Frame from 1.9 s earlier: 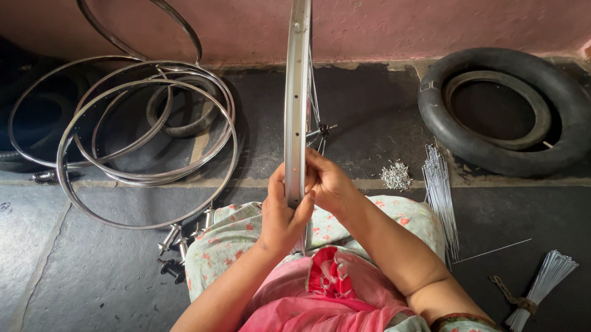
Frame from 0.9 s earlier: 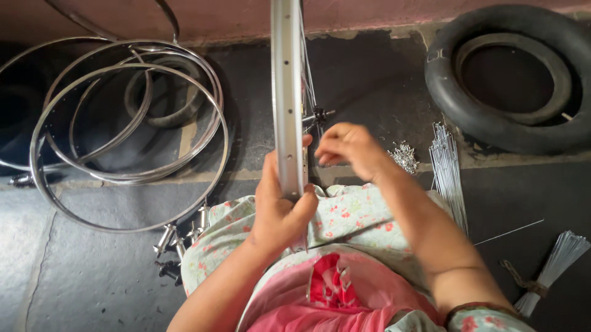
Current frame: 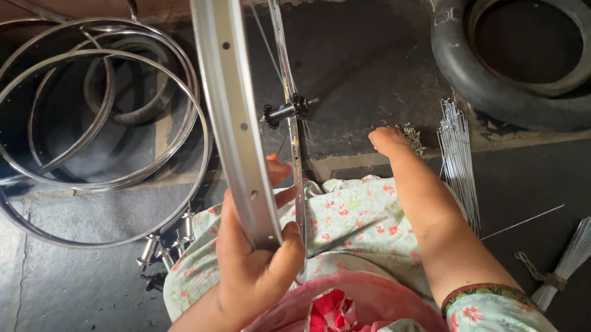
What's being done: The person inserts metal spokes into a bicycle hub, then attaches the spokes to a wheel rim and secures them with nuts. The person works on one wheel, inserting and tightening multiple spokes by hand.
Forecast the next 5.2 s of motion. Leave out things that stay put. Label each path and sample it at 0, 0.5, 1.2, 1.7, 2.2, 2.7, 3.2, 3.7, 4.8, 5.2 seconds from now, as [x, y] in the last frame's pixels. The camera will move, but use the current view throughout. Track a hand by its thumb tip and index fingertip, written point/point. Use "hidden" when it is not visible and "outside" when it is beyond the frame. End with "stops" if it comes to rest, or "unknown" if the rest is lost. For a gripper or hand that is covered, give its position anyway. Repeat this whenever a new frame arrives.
silver bicycle wheel rim with black hub and spokes: [242, 122] [271, 114] [278, 100] [277, 100] [274, 105] [270, 114] [272, 117] [271, 118] [251, 90] [275, 77]
small silver spoke nut: hidden [350, 157] hidden hidden [281, 235] [282, 230] [278, 220] [276, 233] hidden hidden
left hand: [290, 227]/[266, 170] [300, 211]/[290, 164] [315, 200]/[298, 165] [311, 201]/[297, 163] [311, 209]/[300, 171] [317, 213]/[301, 184] [316, 216]/[305, 184] [316, 216]/[300, 189] [289, 154]/[233, 118] [303, 177]/[287, 161]
right hand: [374, 144]/[376, 144] [362, 156]/[359, 152] [286, 214]/[271, 208] [285, 221]/[275, 214] [288, 247]/[289, 229] [284, 240]/[282, 226] [291, 231]/[281, 230] [272, 239]/[279, 236] [305, 127]/[300, 132] [313, 132]/[305, 135]

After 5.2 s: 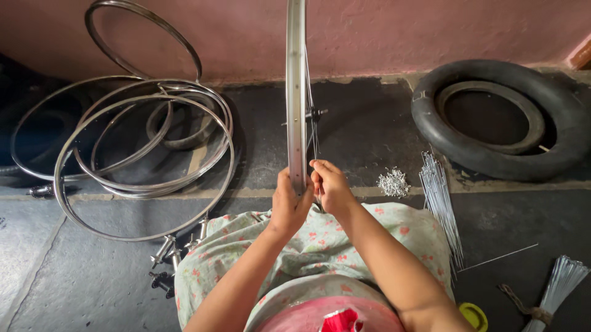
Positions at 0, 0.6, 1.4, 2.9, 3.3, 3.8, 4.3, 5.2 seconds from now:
silver bicycle wheel rim with black hub and spokes: [296, 109] [301, 125] [291, 127] [251, 139] [277, 138] [285, 141] [294, 144] [286, 144]
small silver spoke nut: hidden hidden hidden hidden [365, 161] [279, 191] [282, 193] [286, 195]
left hand: [308, 184]/[298, 168] [316, 196]/[302, 181] [309, 200]/[297, 182] [293, 225]/[288, 199] [297, 216]/[296, 190] [311, 204]/[298, 175] [318, 204]/[307, 180] [314, 208]/[306, 189]
right hand: [319, 161]/[312, 164] [317, 151]/[312, 159] [304, 158]/[297, 164] [390, 178]/[388, 178] [365, 158]/[365, 158] [287, 198]/[279, 189] [294, 204]/[284, 192] [294, 198]/[288, 190]

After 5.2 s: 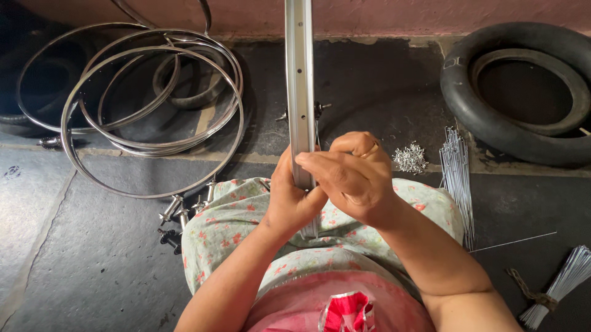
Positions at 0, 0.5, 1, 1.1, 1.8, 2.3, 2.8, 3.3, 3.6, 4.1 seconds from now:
silver bicycle wheel rim with black hub and spokes: [301, 103] [310, 104] [307, 100] [307, 100] [306, 101] [291, 104] [291, 95] [284, 61] [296, 65] [318, 86]
small silver spoke nut: [299, 160] [302, 160] [302, 164] [299, 159] [298, 162] [287, 178] [285, 150] hidden hidden hidden
left hand: [326, 176]/[320, 155] [328, 176]/[321, 148] [328, 176]/[320, 147] [327, 177]/[320, 148] [326, 181]/[320, 153] [303, 196]/[308, 156] [302, 173]/[305, 141] [304, 117]/[286, 89] [305, 142]/[297, 122] [322, 179]/[313, 146]
right hand: [307, 164]/[302, 154] [300, 167]/[305, 154] [303, 169]/[304, 157] [305, 170]/[300, 159] [304, 178]/[300, 162] [336, 109]/[339, 112] [314, 118]/[320, 127] [320, 128]/[315, 127] [327, 130]/[323, 132] [333, 117]/[327, 125]

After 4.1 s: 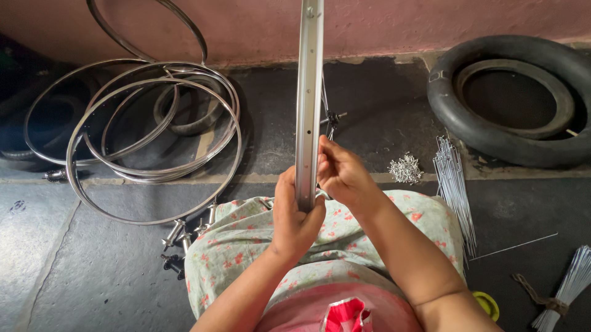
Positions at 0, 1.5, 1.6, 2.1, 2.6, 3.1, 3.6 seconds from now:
silver bicycle wheel rim with black hub and spokes: [308, 111] [304, 119] [301, 121] [284, 122] [274, 123] [274, 125] [284, 121]
small silver spoke nut: hidden hidden hidden hidden hidden [422, 147] [283, 165]
left hand: [318, 197]/[307, 167] [313, 205]/[316, 172] [311, 203]/[313, 175] [299, 210]/[299, 180] [290, 211]/[290, 178] [289, 196]/[291, 166] [303, 185]/[295, 154]
right hand: [327, 137]/[321, 145] [310, 157]/[305, 160] [317, 159]/[311, 170] [410, 176]/[412, 160] [414, 184]/[418, 177] [419, 145]/[419, 142] [305, 182]/[289, 170]

